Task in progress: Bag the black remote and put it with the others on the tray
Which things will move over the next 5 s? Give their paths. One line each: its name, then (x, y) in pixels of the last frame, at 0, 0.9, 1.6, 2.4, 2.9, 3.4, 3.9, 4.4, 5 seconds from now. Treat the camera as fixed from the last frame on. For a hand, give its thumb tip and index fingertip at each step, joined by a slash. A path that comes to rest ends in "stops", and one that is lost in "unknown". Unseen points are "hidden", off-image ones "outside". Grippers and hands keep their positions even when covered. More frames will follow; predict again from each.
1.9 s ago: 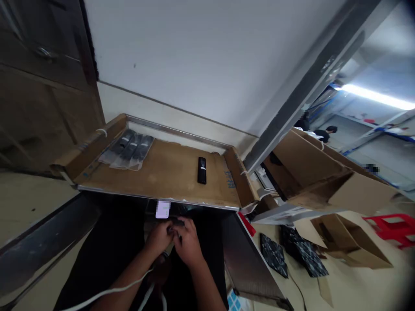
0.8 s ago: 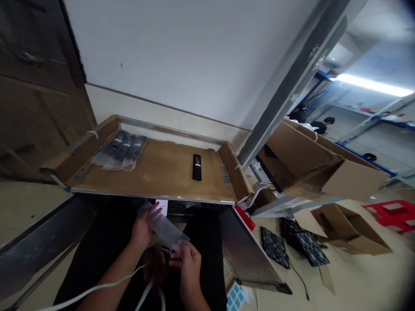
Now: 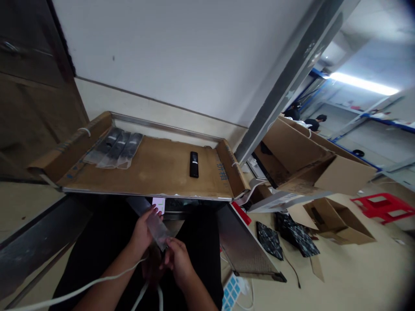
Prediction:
black remote control: (194, 164) (194, 164) (194, 164) (195, 176) (181, 256) (161, 246) (159, 234) stops
translucent plastic sleeve bag: (156, 227) (153, 225) (149, 221) (152, 220) (152, 218) (147, 215) (152, 217) (151, 225) (151, 225)
left hand: (154, 211)/(155, 206) (162, 220)/(161, 217) (155, 213)/(154, 209) (157, 215)/(158, 207) (156, 210)/(156, 207) (157, 215)/(156, 212) (159, 220)/(162, 217) (157, 223)/(159, 225) (154, 218)/(158, 215)
right hand: (167, 237)/(159, 242) (170, 238)/(160, 229) (178, 229)/(174, 238) (194, 190)/(194, 185) (189, 264)/(184, 253) (162, 249)/(164, 241) (160, 236)/(165, 232) (166, 235)/(174, 238) (171, 235)/(178, 237)

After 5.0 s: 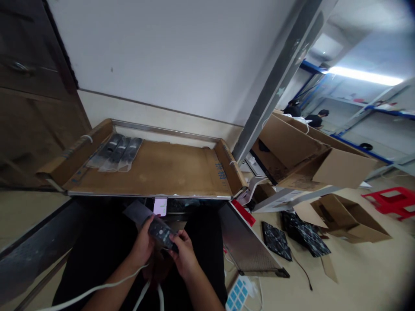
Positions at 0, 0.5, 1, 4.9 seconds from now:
translucent plastic sleeve bag: (152, 225) (156, 223) (160, 227) (163, 234)
left hand: (155, 218)/(159, 215) (161, 221)/(161, 217) (155, 217)/(159, 214) (162, 223)/(166, 223)
right hand: (171, 234)/(179, 236) (180, 225)/(177, 230) (182, 221)/(176, 231) unknown

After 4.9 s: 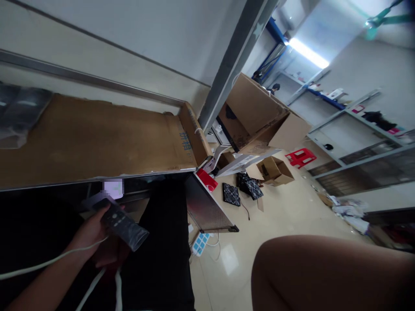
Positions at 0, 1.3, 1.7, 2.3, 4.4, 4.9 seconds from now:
black remote control: (121, 223) (123, 224) (123, 222) (121, 213) (108, 230) (118, 223)
translucent plastic sleeve bag: (117, 220) (122, 223) (123, 222) (120, 212) (108, 232) (118, 224)
left hand: (113, 209)/(121, 207) (112, 208)/(118, 208) (112, 204)/(116, 205) (107, 197)/(112, 198) (117, 209)/(121, 209) (95, 204)/(110, 204)

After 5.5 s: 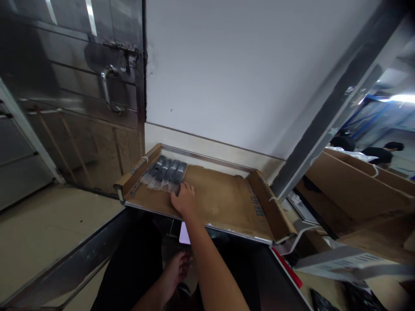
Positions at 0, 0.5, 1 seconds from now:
left hand: (184, 252)/(189, 255) (188, 249)/(188, 251) (197, 254)/(194, 255)
right hand: (174, 193)/(177, 187) (199, 237)/(197, 243) (205, 246)/(201, 242)

